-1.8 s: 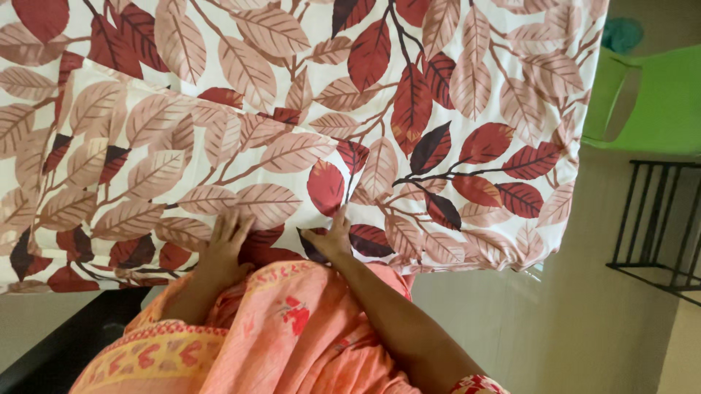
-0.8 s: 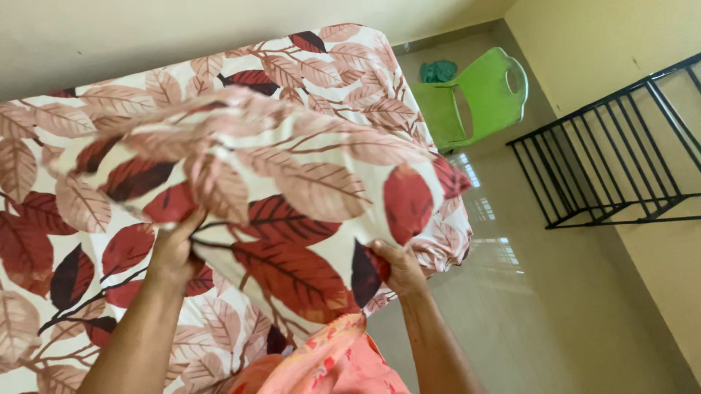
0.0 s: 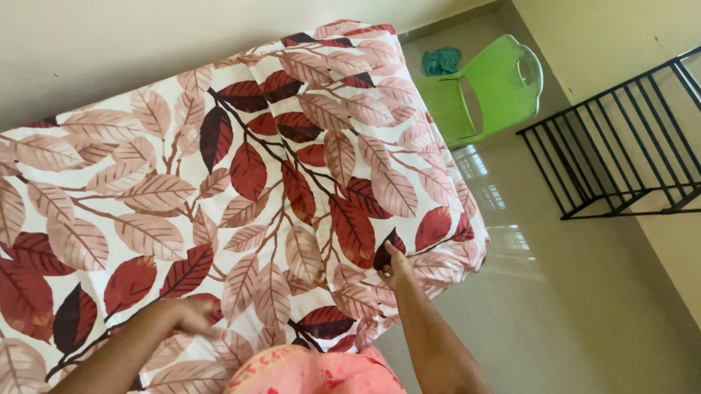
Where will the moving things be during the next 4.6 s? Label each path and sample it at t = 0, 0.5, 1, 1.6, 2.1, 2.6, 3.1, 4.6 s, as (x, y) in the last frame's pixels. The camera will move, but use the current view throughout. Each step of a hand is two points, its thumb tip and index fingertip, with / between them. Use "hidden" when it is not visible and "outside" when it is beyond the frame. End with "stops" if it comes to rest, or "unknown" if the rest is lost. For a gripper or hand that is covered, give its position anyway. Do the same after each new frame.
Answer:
leaf-patterned pillow: (356, 155) (339, 157) (334, 186) (351, 175) (341, 162) (346, 151) (344, 150) (313, 155)
left hand: (218, 333)/(218, 304) (205, 342)/(180, 328) (206, 293)/(178, 293) (304, 171)/(287, 170) (306, 161)/(264, 150) (377, 258)/(339, 217) (373, 254)/(336, 213) (260, 360)/(251, 356)
right hand: (387, 239)/(388, 246) (386, 214)/(407, 247) (396, 244)/(400, 254) (408, 179)/(429, 165) (400, 164)/(419, 154) (372, 202)/(383, 180) (367, 198)/(382, 177) (305, 240)/(301, 231)

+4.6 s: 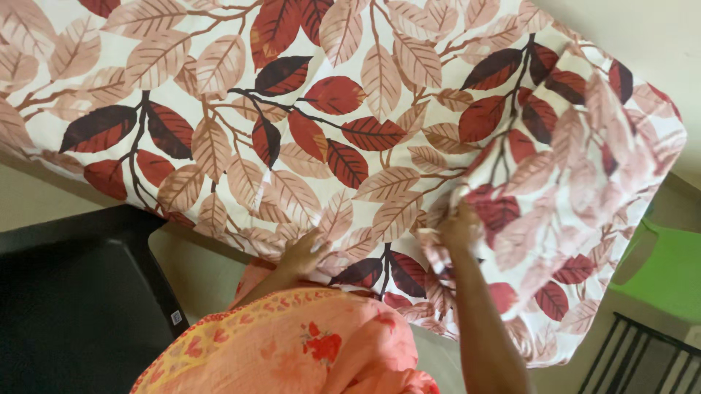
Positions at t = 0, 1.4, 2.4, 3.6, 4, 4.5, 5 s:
leaf-patterned pillow: (553, 177) (235, 139) stops
left hand: (330, 247)/(322, 236) (289, 142)/(251, 103) (355, 245)/(361, 202) (492, 231)/(481, 177) (493, 237)/(477, 181) (488, 239)/(468, 184) (497, 235)/(478, 178)
right hand: (454, 219)/(457, 209) (369, 164)/(388, 145) (524, 364)/(526, 370) (607, 285)/(612, 287) (628, 243)/(627, 242) (630, 209)/(635, 213) (537, 186)/(564, 172)

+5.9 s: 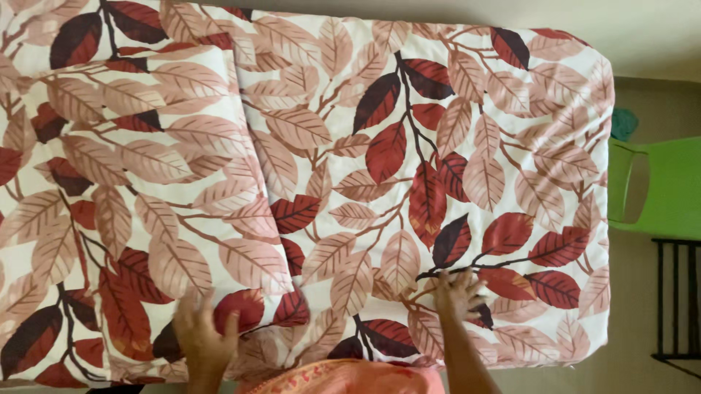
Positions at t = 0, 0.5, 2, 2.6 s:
leaf-patterned pillow: (162, 201) (153, 200) (476, 199) (501, 205)
left hand: (234, 314)/(210, 294) (147, 298)/(100, 309) (397, 301)/(371, 267) (442, 304)/(449, 263)
right hand: (443, 270)/(471, 268) (249, 267)/(293, 241) (531, 286)/(568, 279) (470, 256)/(499, 233)

